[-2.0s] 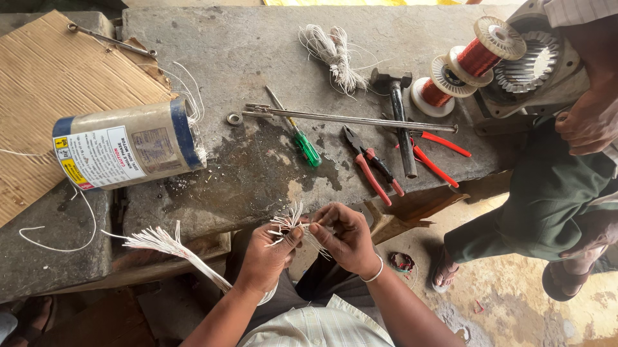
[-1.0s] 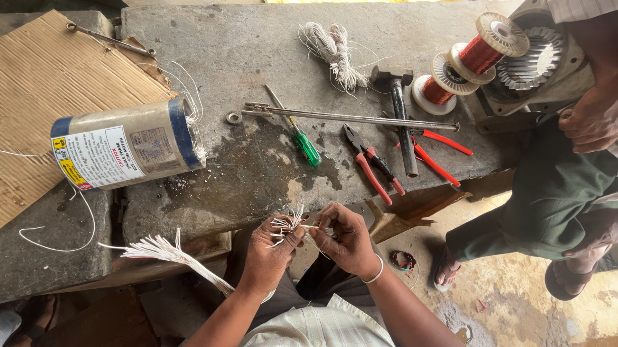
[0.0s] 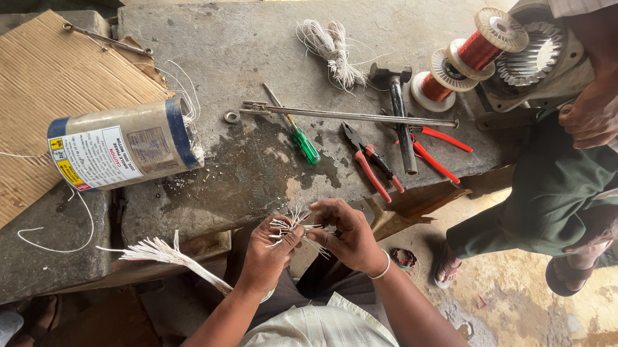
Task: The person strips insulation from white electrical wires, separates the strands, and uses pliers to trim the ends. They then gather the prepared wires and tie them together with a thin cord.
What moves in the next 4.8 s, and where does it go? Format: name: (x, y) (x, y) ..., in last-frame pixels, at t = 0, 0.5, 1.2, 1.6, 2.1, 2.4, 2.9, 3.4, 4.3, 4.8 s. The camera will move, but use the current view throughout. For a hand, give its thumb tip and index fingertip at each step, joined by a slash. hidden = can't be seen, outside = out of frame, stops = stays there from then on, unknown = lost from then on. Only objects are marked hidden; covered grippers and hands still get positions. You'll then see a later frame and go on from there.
left hand: (299, 230)/(296, 231) (297, 230)/(294, 230) (300, 232)/(297, 232) (303, 234)/(300, 236) (306, 238)/(304, 238) (307, 239)/(303, 240) (313, 247)/(310, 238) (307, 240)/(311, 239) (308, 240)/(308, 227) (308, 242)/(310, 231)
right hand: (310, 236)/(312, 206) (310, 236)/(316, 217) (309, 236)/(316, 218) (310, 239)/(314, 216) (315, 247)/(307, 218) (312, 245)/(313, 227) (317, 260)/(302, 223) (319, 239)/(323, 233) (314, 258)/(312, 218) (315, 248)/(314, 224)

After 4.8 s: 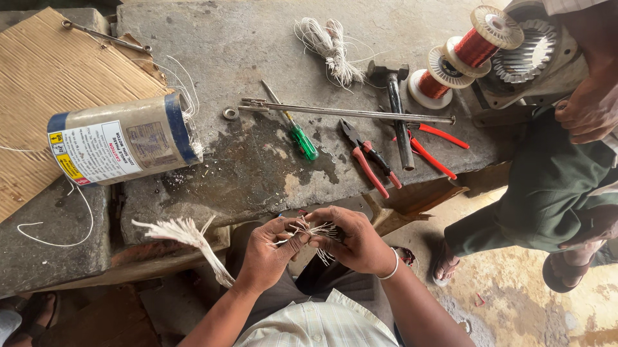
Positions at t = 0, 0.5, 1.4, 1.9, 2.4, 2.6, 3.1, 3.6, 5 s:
left hand: (307, 238)/(309, 227) (308, 240)/(310, 230) (308, 236)/(298, 230) (310, 238)/(312, 227) (314, 243)/(313, 240) (314, 242)/(314, 238) (314, 238)/(312, 230) (312, 232)/(309, 225) (316, 236)/(311, 232)
right hand: (314, 243)/(312, 220) (316, 242)/(313, 216) (318, 239)/(328, 231) (317, 240)/(313, 220) (315, 247)/(309, 224) (316, 246)/(317, 224) (318, 231)/(312, 227) (320, 225)/(308, 226) (312, 224)/(311, 228)

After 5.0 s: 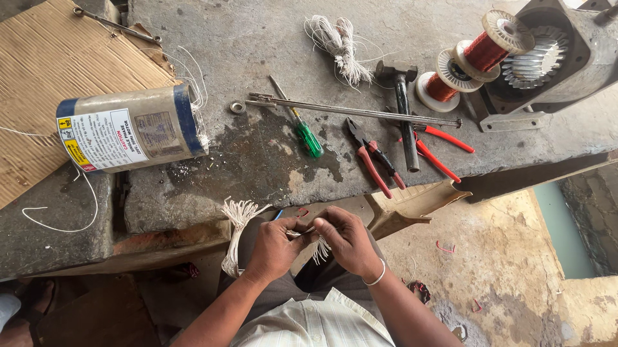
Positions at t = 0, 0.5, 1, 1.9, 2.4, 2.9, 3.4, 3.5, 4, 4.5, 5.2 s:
bundle of cut white wires: (231, 265) (235, 271) (285, 259) (256, 235) (295, 227) (283, 276) (279, 283) (278, 285) (276, 281) (368, 261) (325, 186)
left hand: (317, 234)/(312, 230) (311, 229)/(307, 225) (307, 229)/(315, 234) (199, 224)/(217, 197) (168, 227)/(189, 203) (157, 217)/(196, 220) (195, 210)/(220, 232) (204, 213)/(227, 239) (158, 209)/(198, 227) (221, 198)/(229, 181) (187, 190)/(182, 187)
right hand: (313, 222)/(312, 226) (306, 235)/(308, 227) (311, 279)/(309, 229) unknown

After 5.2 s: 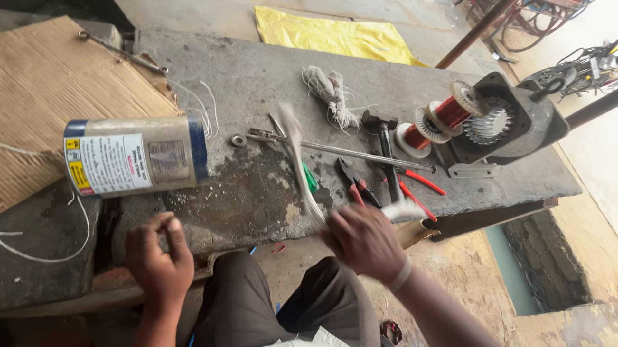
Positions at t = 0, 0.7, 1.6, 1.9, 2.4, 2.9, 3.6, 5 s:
bundle of cut white wires: (323, 220) (237, 143) stops
tied hank of looped white wire: (331, 96) (324, 84) (375, 164) (331, 265) (312, 274) (326, 264) (315, 261) (311, 281)
white wire bundle with twisted copper ends: hidden hidden hidden (296, 237) (294, 236) (292, 235) (286, 249) (288, 271)
left hand: (175, 220)/(169, 216) (175, 225)/(176, 222) (213, 214)/(205, 203) (291, 242)/(288, 204) (293, 247)/(290, 214) (293, 261)/(295, 217) (301, 273)/(294, 231) (305, 285)/(285, 256)
right hand: (318, 236)/(337, 235) (316, 99)/(345, 77) (371, 223)/(355, 191) (349, 278)/(318, 262) (333, 289)/(300, 260) (343, 278)/(311, 278) (314, 267)/(295, 258) (307, 300)/(289, 272)

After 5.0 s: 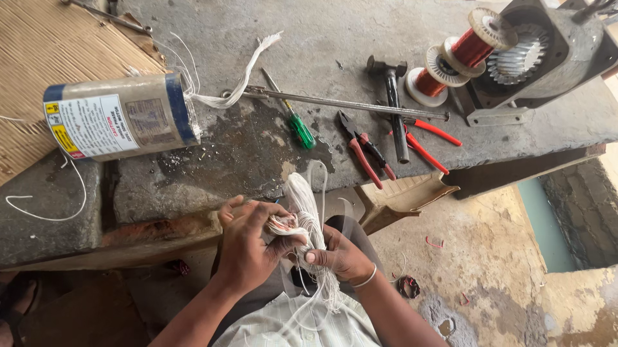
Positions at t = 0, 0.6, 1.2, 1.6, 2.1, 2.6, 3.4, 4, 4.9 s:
tied hank of looped white wire: (311, 236) (323, 221) (358, 64) (353, 73) stops
white wire bundle with twisted copper ends: (287, 227) (230, 257) (222, 206) (250, 207) (267, 220) (273, 213) (303, 227) (315, 228) (331, 233)
left hand: (304, 240)/(284, 213) (180, 272)/(145, 243) (220, 216)/(199, 193) (252, 212)/(237, 182) (260, 216)/(247, 204) (264, 209)/(254, 214) (297, 235)/(304, 230) (299, 233)/(310, 226) (303, 263)/(305, 263)
right hand: (312, 255)/(296, 230) (317, 242)/(307, 220) (341, 47)/(345, 58) (317, 195)/(309, 170) (288, 238)/(294, 257) (280, 235)/(294, 230) (307, 231)/(300, 213) (309, 234)/(303, 227) (373, 230)/(343, 236)

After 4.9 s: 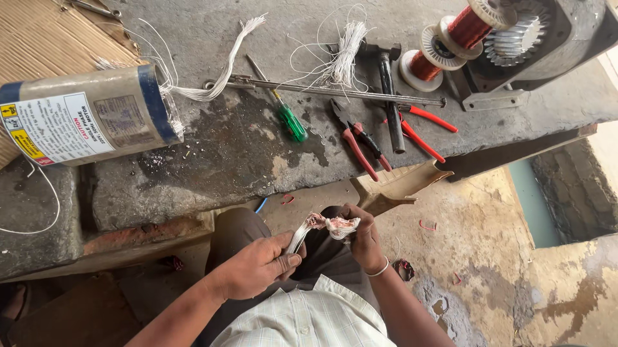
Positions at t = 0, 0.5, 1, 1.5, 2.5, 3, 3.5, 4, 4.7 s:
white wire bundle with twisted copper ends: (326, 226) (326, 242) (304, 249) (324, 243) (307, 248) (306, 245) (310, 233) (302, 230) (296, 237)
left hand: (300, 258)/(302, 257) (268, 247)/(281, 231) (264, 257)/(264, 237) (274, 259)/(281, 244) (254, 244)/(261, 239) (258, 249)/(261, 240) (312, 248)/(313, 239) (298, 239)/(286, 231) (267, 208)/(280, 195)
right hand: (370, 221)/(338, 227) (349, 250)/(350, 235) (326, 254)/(335, 238) (341, 242)/(342, 231) (336, 247)/(335, 254) (323, 260)/(333, 249) (313, 254)/(315, 249) (321, 244)/(324, 240) (308, 261)/(312, 251)

